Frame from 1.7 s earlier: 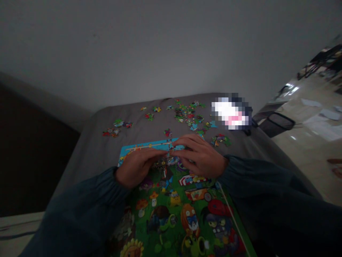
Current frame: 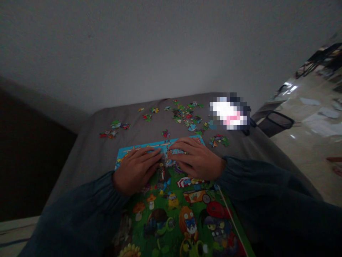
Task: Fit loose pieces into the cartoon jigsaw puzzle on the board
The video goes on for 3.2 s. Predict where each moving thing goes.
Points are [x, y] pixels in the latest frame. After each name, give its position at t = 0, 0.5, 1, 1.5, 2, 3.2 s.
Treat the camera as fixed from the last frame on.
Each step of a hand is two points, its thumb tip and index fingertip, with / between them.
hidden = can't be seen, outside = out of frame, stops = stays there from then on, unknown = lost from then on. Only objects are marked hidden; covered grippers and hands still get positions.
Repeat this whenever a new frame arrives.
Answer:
small red and purple jigsaw piece: [166, 133] [166, 133] [164, 135] [220, 221] [237, 249] hidden
left hand: [159, 164]/[163, 155] [161, 175]/[164, 157] [161, 179]/[163, 157] [156, 178]/[163, 157] unknown
right hand: [179, 161]/[169, 159] [174, 154]/[167, 145] [167, 144]/[161, 139] [227, 224]/[230, 232] [237, 245]/[238, 249] [205, 131]/[201, 129]

